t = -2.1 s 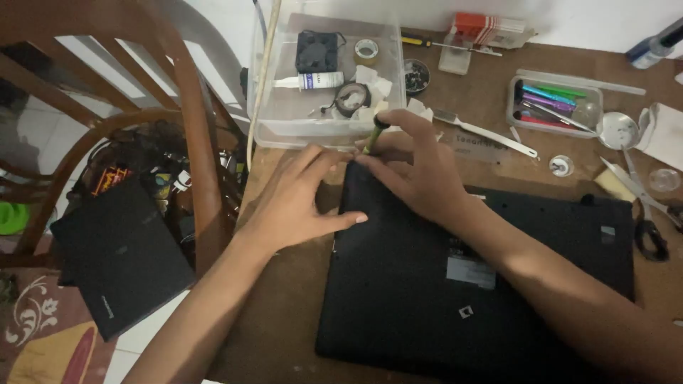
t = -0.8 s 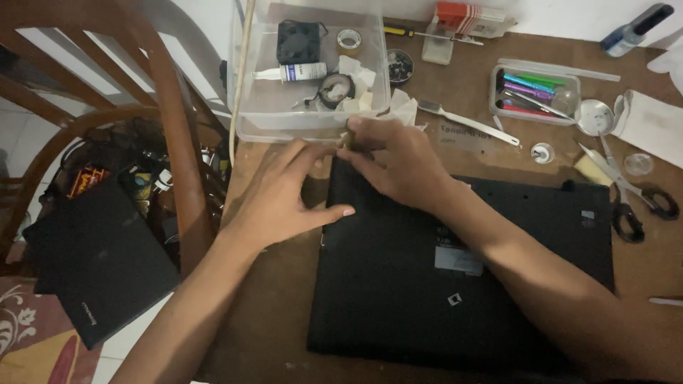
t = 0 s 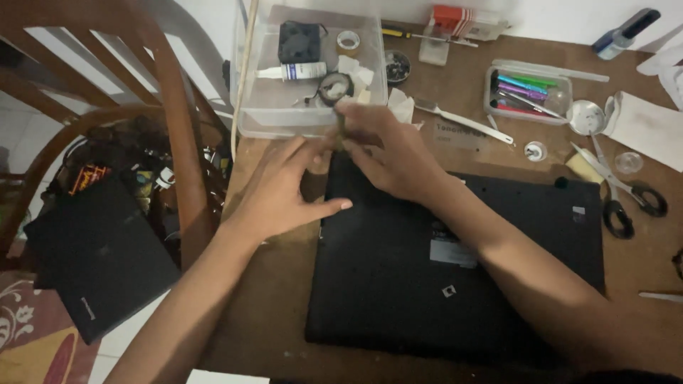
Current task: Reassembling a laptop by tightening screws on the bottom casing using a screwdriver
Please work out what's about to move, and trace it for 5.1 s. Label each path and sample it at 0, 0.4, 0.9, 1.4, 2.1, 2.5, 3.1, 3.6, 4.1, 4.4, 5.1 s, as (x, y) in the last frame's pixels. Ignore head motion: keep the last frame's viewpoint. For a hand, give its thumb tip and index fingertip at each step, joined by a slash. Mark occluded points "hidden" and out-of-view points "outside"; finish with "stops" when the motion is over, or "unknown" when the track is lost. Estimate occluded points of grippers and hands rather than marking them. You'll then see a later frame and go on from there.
green precision screwdriver with black cap: (340, 128) (342, 127) (342, 126) (341, 128) (339, 130) (348, 129) (340, 131) (348, 140) (349, 127) (349, 133) (345, 130)
right hand: (343, 148)/(344, 113) (337, 153)/(348, 102) (329, 152)/(344, 96) (337, 150)/(344, 115) (343, 147)/(342, 111) (341, 145)/(348, 111) (335, 146)/(334, 122) (338, 154)/(346, 124) (353, 146)/(356, 116) (343, 151)/(351, 114) (336, 151)/(350, 116)

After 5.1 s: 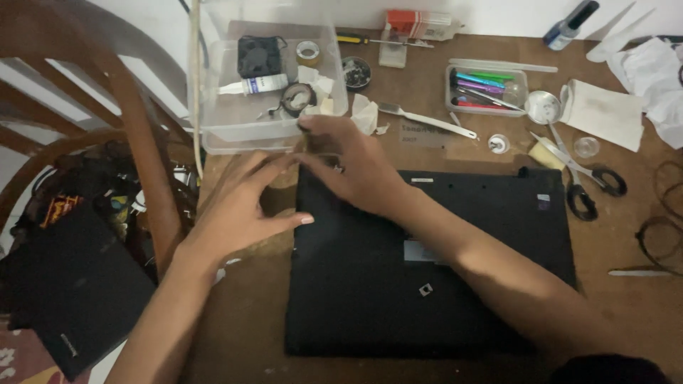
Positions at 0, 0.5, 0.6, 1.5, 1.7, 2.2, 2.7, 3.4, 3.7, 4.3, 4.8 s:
green precision screwdriver with black cap: (304, 140) (327, 116) (328, 116) (331, 145) (331, 148) (340, 157) (315, 166) (327, 162) (320, 168) (330, 165) (332, 162)
left hand: (309, 220)/(298, 156) (311, 220)/(299, 158) (308, 200)/(298, 155) (312, 216)/(299, 156) stops
right hand: (298, 160)/(307, 126) (319, 145)/(337, 86) (321, 140)/(341, 83) (333, 166)/(338, 119) (328, 170)/(333, 131) (331, 169)/(349, 139) (316, 181)/(309, 156) (322, 183)/(321, 143) (319, 184)/(316, 152) (317, 184)/(324, 149) (328, 176)/(324, 145)

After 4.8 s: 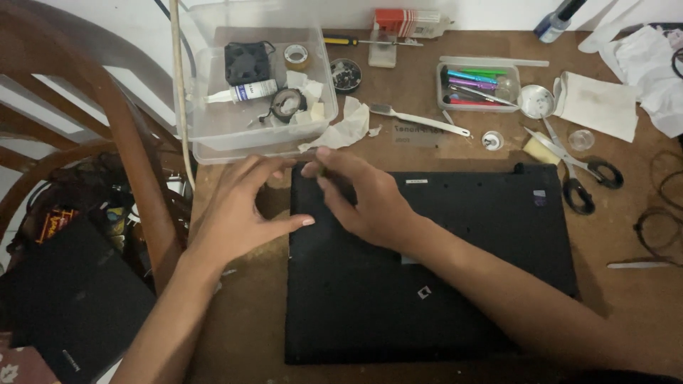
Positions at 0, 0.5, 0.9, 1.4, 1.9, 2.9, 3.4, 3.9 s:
green precision screwdriver with black cap: (321, 169) (320, 168) (313, 177) (316, 173) (312, 161) (340, 132) (350, 129) (345, 173)
left hand: (309, 222)/(291, 162) (309, 223)/(294, 161) (310, 221)/(293, 160) (308, 222)/(293, 161) (308, 221)/(292, 160) (313, 211)/(285, 157) (322, 186)/(319, 180) (327, 198)/(325, 196)
right hand: (319, 183)/(312, 152) (319, 183)/(313, 150) (314, 190)/(308, 164) (311, 194)/(309, 157) (316, 183)/(313, 143) (332, 156)/(356, 92) (339, 149)/(376, 79) (332, 202)/(332, 196)

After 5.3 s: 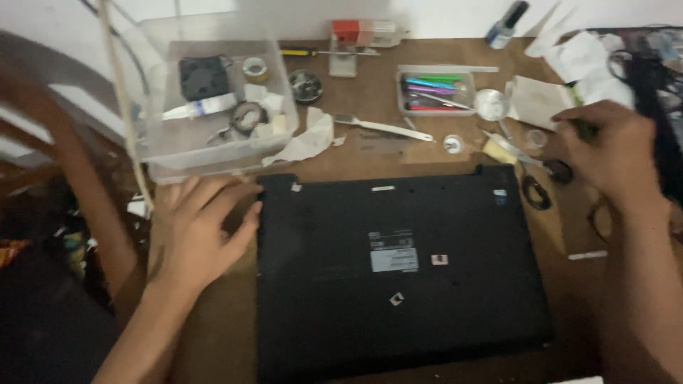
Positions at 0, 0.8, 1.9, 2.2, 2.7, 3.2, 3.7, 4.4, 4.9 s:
green precision screwdriver with black cap: (584, 128) (297, 148) (283, 154) (280, 158) (282, 157) (283, 157) (286, 149) (290, 152) (304, 160)
left hand: (256, 205)/(258, 188) (255, 197)/(257, 186) (284, 214)/(265, 179) (283, 222)/(247, 174) (286, 227)/(250, 174) (285, 224)/(247, 171) (285, 225)/(249, 174) (284, 221)/(258, 176) (289, 208)/(288, 202)
right hand: (565, 126)/(559, 118) (292, 161)/(304, 113) (288, 174)/(282, 133) (277, 177)/(285, 134) (279, 183)/(284, 134) (285, 174)/(283, 131) (287, 175)/(285, 125) (288, 173)/(298, 129) (303, 195)/(292, 183)

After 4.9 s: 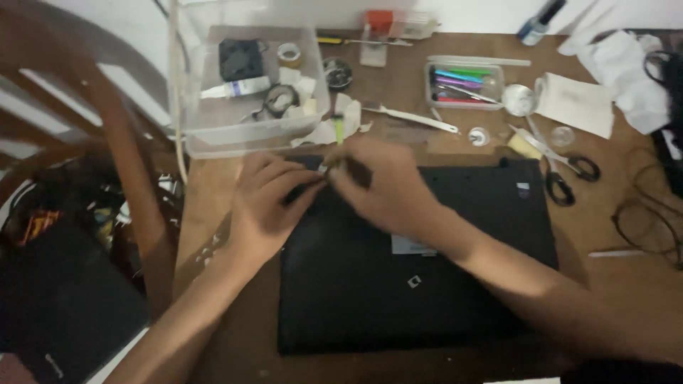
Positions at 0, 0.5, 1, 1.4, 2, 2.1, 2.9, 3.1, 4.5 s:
green precision screwdriver with black cap: (339, 137) (342, 166) (342, 156) (342, 160) (521, 115) (519, 116) (548, 97) (519, 74) (305, 129)
left hand: (323, 182)/(322, 175) (324, 179)/(328, 165) (318, 181)/(316, 171) (311, 180)/(303, 159) (291, 173)/(289, 161) (294, 171)/(294, 161) (294, 169)/(295, 161) (294, 166)/(294, 161) (287, 182)/(289, 161)
right hand: (336, 171)/(326, 158) (326, 183)/(327, 178) (330, 173)/(329, 171) (326, 183)/(325, 173) (505, 134)/(507, 128) (503, 133)/(509, 126) (534, 106)/(525, 109) (515, 105)/(506, 91) (305, 143)/(308, 97)

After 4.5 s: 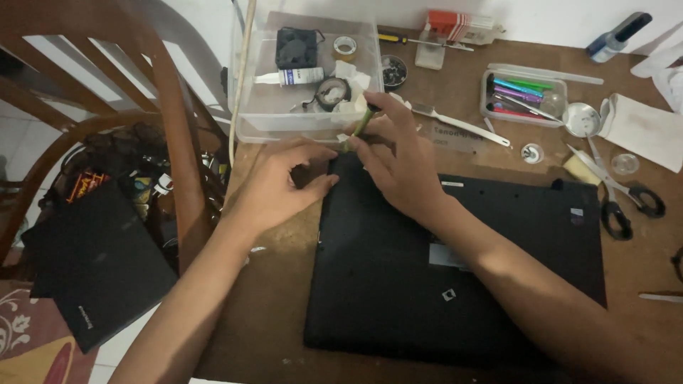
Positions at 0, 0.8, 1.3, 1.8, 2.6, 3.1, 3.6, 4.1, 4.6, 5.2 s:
green precision screwdriver with black cap: (361, 126) (381, 120) (392, 119) (375, 176) (578, 129) (569, 123) (556, 133) (553, 130) (672, 123) (640, 209)
left hand: (335, 177)/(339, 156) (340, 162)/(342, 151) (347, 167)/(351, 165) (365, 210)/(364, 209) (355, 202)/(357, 177) (354, 200)/(356, 176) (353, 201)/(357, 177) (357, 194)/(359, 170) (350, 190)/(350, 178) (315, 196)/(330, 187)
right hand: (357, 139)/(370, 93) (368, 134)/(406, 79) (382, 129)/(419, 79) (375, 214)/(362, 205) (552, 146)/(548, 142) (552, 145)/(542, 130) (545, 159)/(538, 147) (531, 156)/(535, 149) (638, 150)/(618, 138) (653, 189)/(611, 198)

